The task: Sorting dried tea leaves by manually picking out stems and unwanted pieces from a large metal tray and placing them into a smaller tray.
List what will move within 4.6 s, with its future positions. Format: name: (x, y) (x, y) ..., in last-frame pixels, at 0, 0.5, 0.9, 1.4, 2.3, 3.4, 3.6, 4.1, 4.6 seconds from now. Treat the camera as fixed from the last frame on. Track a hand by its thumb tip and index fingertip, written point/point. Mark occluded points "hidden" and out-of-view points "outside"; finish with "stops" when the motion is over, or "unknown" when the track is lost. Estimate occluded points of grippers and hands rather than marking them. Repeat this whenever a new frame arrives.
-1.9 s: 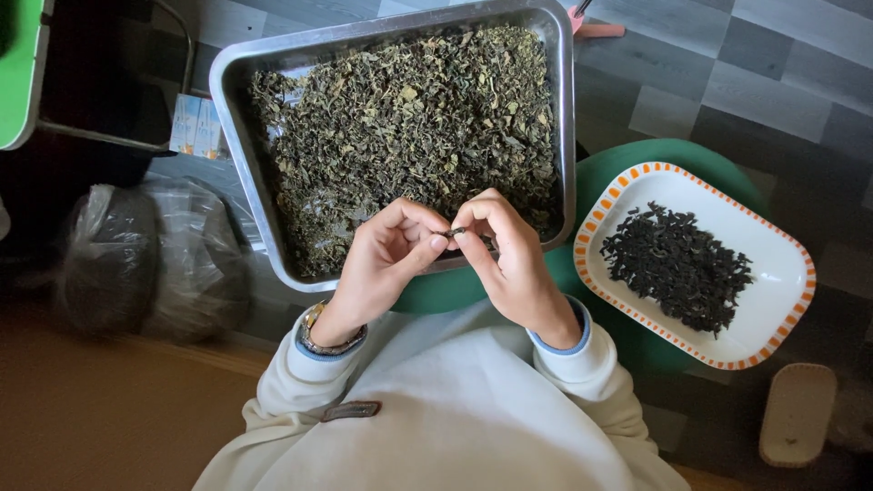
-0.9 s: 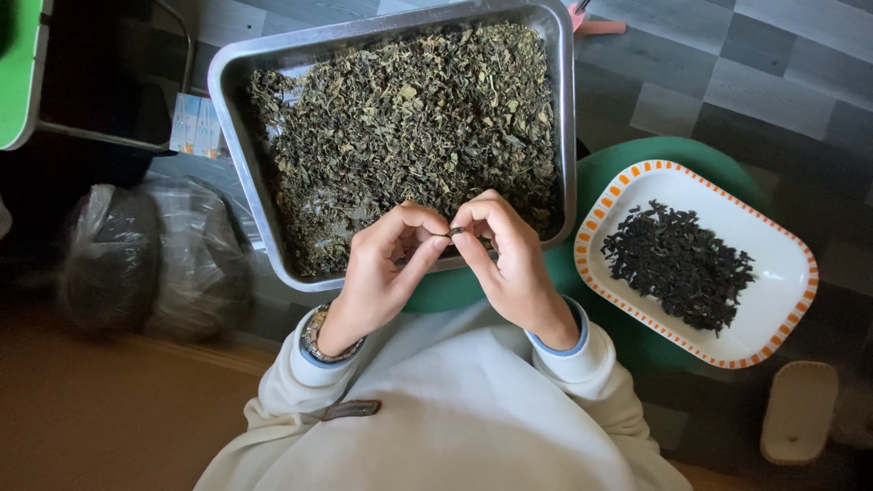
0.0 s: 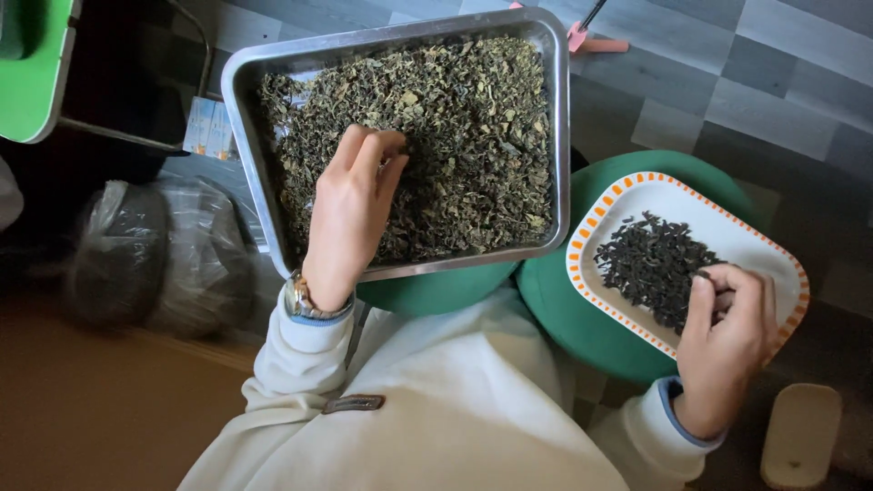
small dark tea piece: hidden hidden hidden hidden (397, 187) (434, 204) (437, 207) (454, 216) (545, 244)
left hand: (399, 157)/(398, 142) (404, 146)/(406, 142) (400, 179)/(399, 176) (391, 182)/(394, 180) (388, 185)/(389, 185) (430, 209)/(433, 195) (431, 211)/(436, 200) (447, 214)/(449, 210) (500, 255)/(505, 247)
right hand: (709, 276)/(708, 276) (727, 280)/(720, 278) (645, 245)/(654, 244) (461, 160)/(470, 150) (459, 155)/(463, 143) (442, 198)/(438, 195) (442, 201)/(439, 201) (464, 217)/(459, 210) (557, 243)/(556, 243)

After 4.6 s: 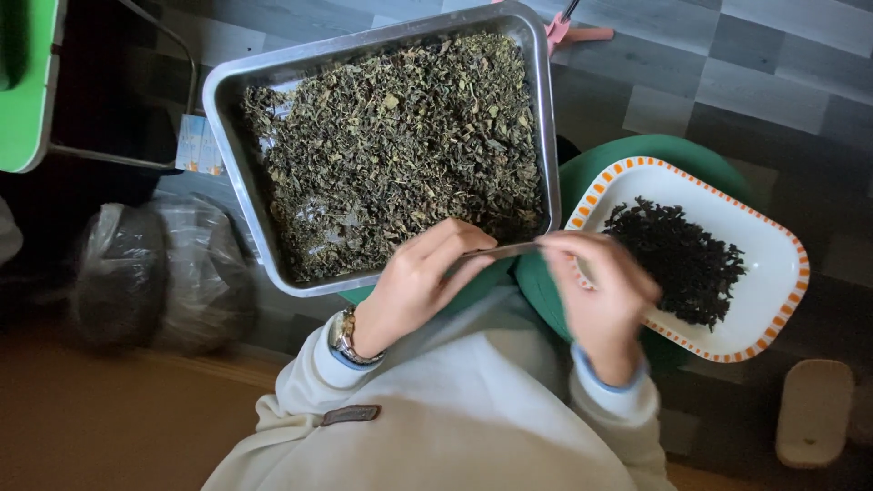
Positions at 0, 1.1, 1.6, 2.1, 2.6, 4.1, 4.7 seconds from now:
left hand: (492, 258)/(496, 250) (412, 202)/(414, 188) (411, 200)/(412, 189) (403, 200)/(408, 180) (406, 199)/(387, 173) (457, 231)/(453, 225) (380, 211)/(359, 192)
right hand: (548, 241)/(546, 242) (458, 197)/(457, 170) (439, 190)/(444, 151) (440, 188)/(446, 151) (464, 219)/(463, 177) (474, 227)/(470, 221) (421, 210)/(421, 183)

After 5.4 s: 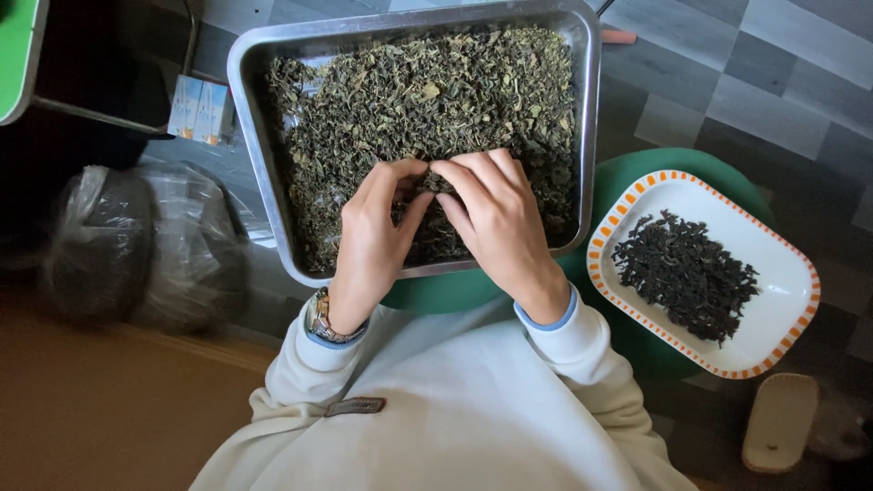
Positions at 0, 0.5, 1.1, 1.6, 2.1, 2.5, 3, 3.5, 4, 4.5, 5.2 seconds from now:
tangled clump of tea leaves: (431, 181) (442, 179) (445, 177) (444, 177) (446, 178) (450, 181) hidden hidden hidden hidden hidden
left hand: (424, 188)/(421, 161) (436, 187)/(437, 163) (441, 188)/(441, 161) (439, 184)/(437, 161) (430, 183)/(435, 162) (435, 186)/(435, 168) (453, 193)/(463, 174) (455, 207)/(472, 190) (420, 206)/(434, 186) (438, 210)/(421, 184) (425, 201)/(413, 182)
right hand: (441, 194)/(430, 166) (449, 185)/(443, 163) (455, 183)/(457, 169) (461, 181)/(459, 176) (462, 181)/(468, 176) (466, 186)/(469, 181) (465, 184)/(466, 180) (483, 197)/(482, 204) (706, 295)/(715, 286) (709, 301)/(725, 303) (460, 225)/(472, 192)

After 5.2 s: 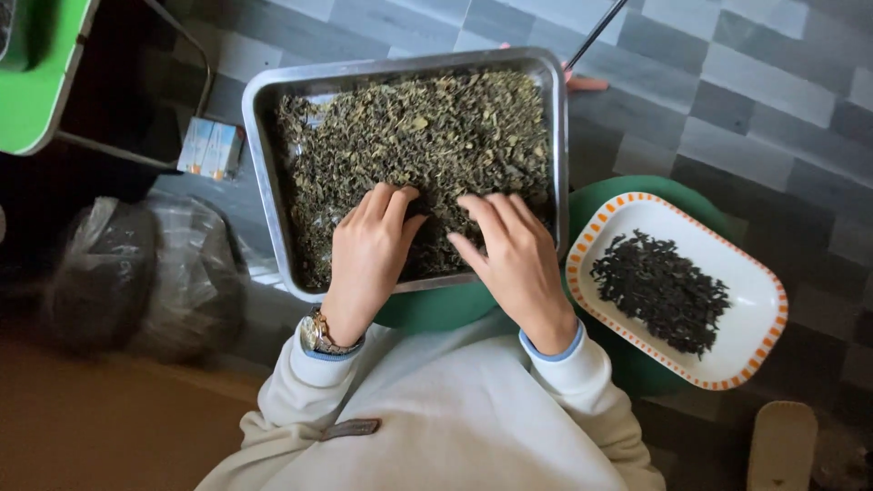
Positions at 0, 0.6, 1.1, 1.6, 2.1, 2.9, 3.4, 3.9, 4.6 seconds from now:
small dark tea piece: hidden hidden hidden hidden hidden (440, 215) (452, 227) (450, 236) (458, 260)
left hand: (420, 214)/(410, 197) (425, 217)/(416, 214) (415, 214)/(405, 216) (421, 222)/(406, 223) (431, 204)/(423, 194) (437, 219)/(430, 208) (446, 226)/(451, 230) (444, 231)/(449, 225) (450, 261)/(454, 265)
right hand: (451, 231)/(461, 202) (444, 227)/(447, 206) (450, 231)/(456, 219) (449, 228)/(455, 217) (462, 225)/(470, 226) (457, 224)/(462, 210) (455, 227)/(446, 228) (461, 234)/(441, 237) (457, 259)/(451, 263)

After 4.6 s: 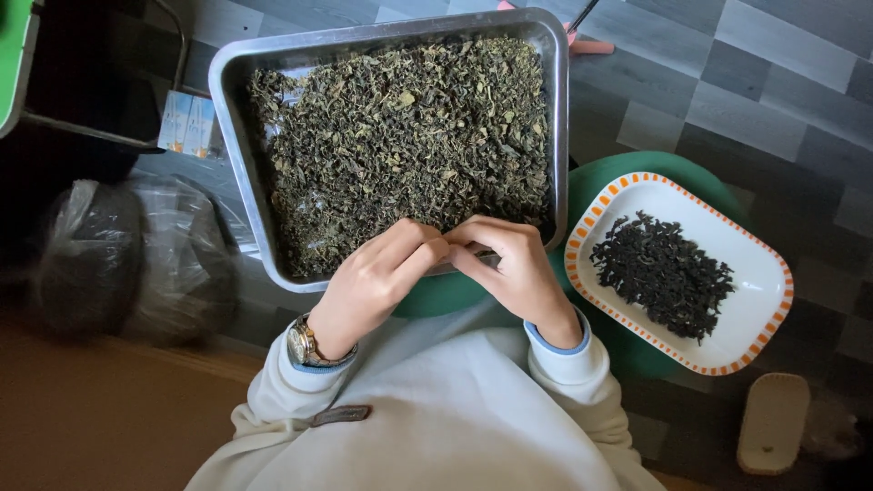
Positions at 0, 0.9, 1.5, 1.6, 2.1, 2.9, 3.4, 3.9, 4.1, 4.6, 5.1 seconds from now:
left hand: (439, 249)/(444, 252) (443, 246)/(446, 247) (380, 178)/(370, 136) (378, 170)/(375, 129) (379, 135)/(388, 119) (406, 174)/(406, 177) (496, 247)/(489, 248) (487, 239)/(480, 226) (465, 230)/(463, 197) (450, 221)/(441, 196) (447, 227)/(441, 199)
right hand: (448, 244)/(441, 248) (462, 241)/(450, 242) (698, 269)/(688, 265) (717, 282)/(710, 273) (721, 288)/(715, 279) (640, 269)/(639, 265) (494, 242)/(497, 244) (562, 243)/(565, 244) (663, 251)/(672, 246) (473, 202)/(492, 159) (463, 202)/(482, 161)

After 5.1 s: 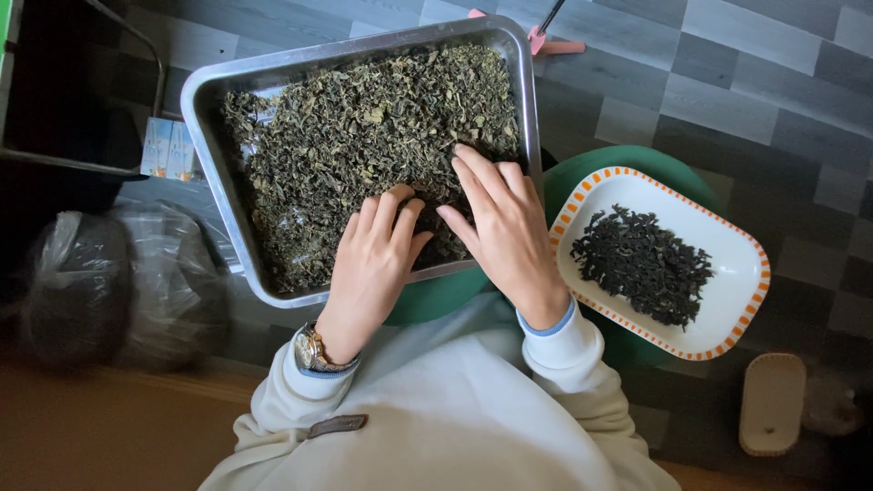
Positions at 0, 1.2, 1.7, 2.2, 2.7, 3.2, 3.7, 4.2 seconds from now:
left hand: (426, 233)/(416, 206) (455, 233)/(459, 210) (419, 233)/(427, 190) (378, 219)/(401, 179) (450, 252)/(463, 212) (444, 235)/(443, 203) (433, 236)/(437, 228) (436, 232)/(434, 238)
right hand: (437, 208)/(454, 166) (485, 281)/(492, 227) (563, 252)/(588, 212) (470, 216)/(483, 164) (519, 267)/(505, 208) (445, 296)/(454, 237) (439, 291)/(446, 240) (436, 284)/(444, 234)

